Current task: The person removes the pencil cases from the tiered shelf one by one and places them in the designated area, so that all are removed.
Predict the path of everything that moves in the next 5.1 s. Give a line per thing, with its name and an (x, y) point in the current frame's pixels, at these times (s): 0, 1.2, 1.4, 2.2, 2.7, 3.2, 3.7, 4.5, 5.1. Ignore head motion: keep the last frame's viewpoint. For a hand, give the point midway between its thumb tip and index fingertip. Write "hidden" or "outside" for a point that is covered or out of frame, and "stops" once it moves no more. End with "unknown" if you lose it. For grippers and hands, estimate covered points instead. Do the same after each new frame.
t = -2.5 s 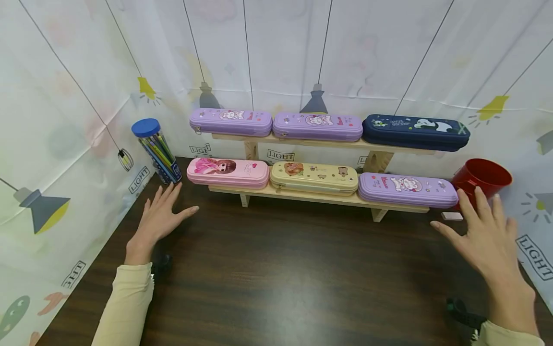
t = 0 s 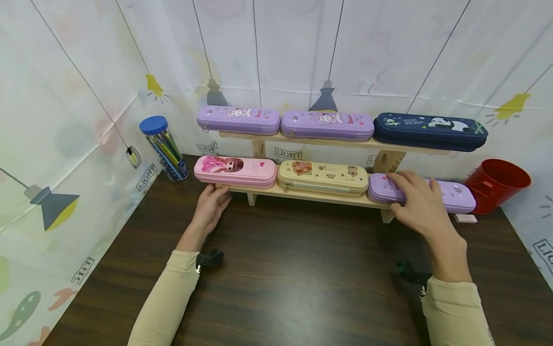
purple cartoon pencil case: (422, 193) (463, 229) (477, 236) (507, 262) (525, 273) (531, 280) (533, 280) (546, 287) (546, 287)
right hand: (394, 190) (429, 213) (442, 217) (489, 230) (509, 238) (514, 246) (515, 245) (431, 205) (366, 187)

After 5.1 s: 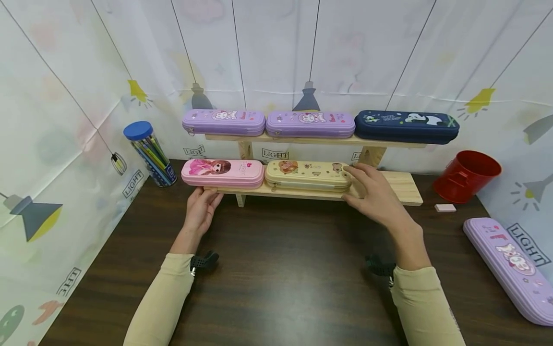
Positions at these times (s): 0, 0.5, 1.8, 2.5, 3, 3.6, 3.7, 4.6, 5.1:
cream bear pencil case: (308, 174) (308, 174) (316, 181) (324, 195) (334, 206) (352, 223) (357, 225) (394, 249) (417, 257)
right hand: (350, 182) (316, 179) (302, 183) (308, 192) (316, 203) (332, 213) (336, 215) (375, 228) (396, 232)

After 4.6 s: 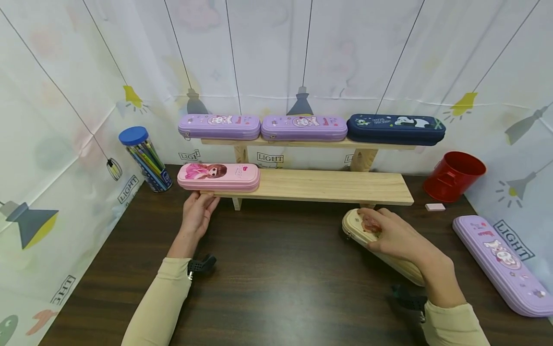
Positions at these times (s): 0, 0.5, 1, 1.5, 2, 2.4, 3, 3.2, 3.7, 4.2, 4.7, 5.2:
cream bear pencil case: (387, 247) (409, 254) (433, 256) (455, 259) (459, 261) (459, 260) (466, 264) stops
right hand: (369, 227) (388, 231) (413, 229) (442, 227) (446, 232) (441, 224) (395, 202) (377, 198) (336, 196) (305, 194) (282, 189) (259, 185)

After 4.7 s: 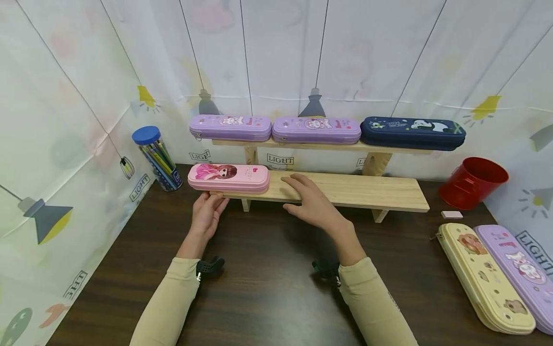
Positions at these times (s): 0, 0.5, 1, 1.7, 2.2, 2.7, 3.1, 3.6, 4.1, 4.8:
pink girl pencil case: (228, 176) (229, 176) (236, 179) (253, 187) (269, 198) (290, 201) (312, 206) (324, 212) (336, 230) (372, 244)
right hand: (292, 192) (269, 186) (266, 190) (267, 195) (277, 196) (298, 201) (318, 205) (332, 212) (343, 228) (374, 239)

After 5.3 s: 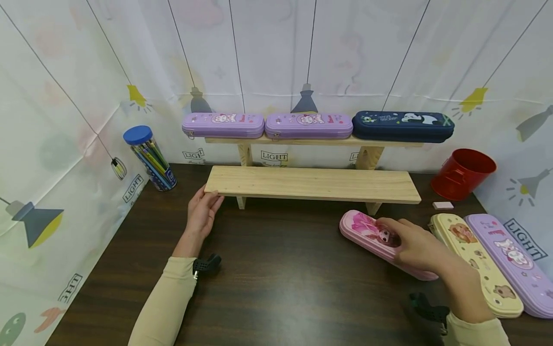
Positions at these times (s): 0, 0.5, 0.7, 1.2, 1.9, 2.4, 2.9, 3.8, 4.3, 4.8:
pink girl pencil case: (388, 245) (412, 254) (418, 255) (430, 256) stops
navy panda pencil case: (403, 125) (403, 125) (403, 125) (403, 125) (403, 125) (403, 125) (403, 125) (403, 125) (406, 128) (409, 135)
right hand: (389, 238) (410, 243) (414, 243) (423, 242) (422, 223) (402, 196) (395, 162) (402, 128) (399, 130) (399, 136)

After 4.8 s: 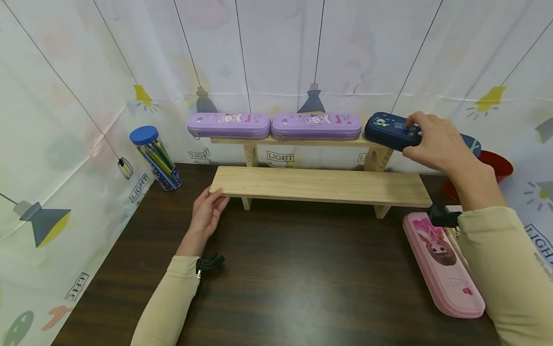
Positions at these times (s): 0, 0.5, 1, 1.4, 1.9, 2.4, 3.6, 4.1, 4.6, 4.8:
navy panda pencil case: (421, 136) (418, 151) (400, 173) (382, 188) (368, 208) (354, 230) (389, 263) (405, 264) stops
right hand: (411, 136) (411, 148) (394, 172) (381, 184) (366, 205) (348, 226) (383, 247) (401, 247) (397, 238) (389, 226)

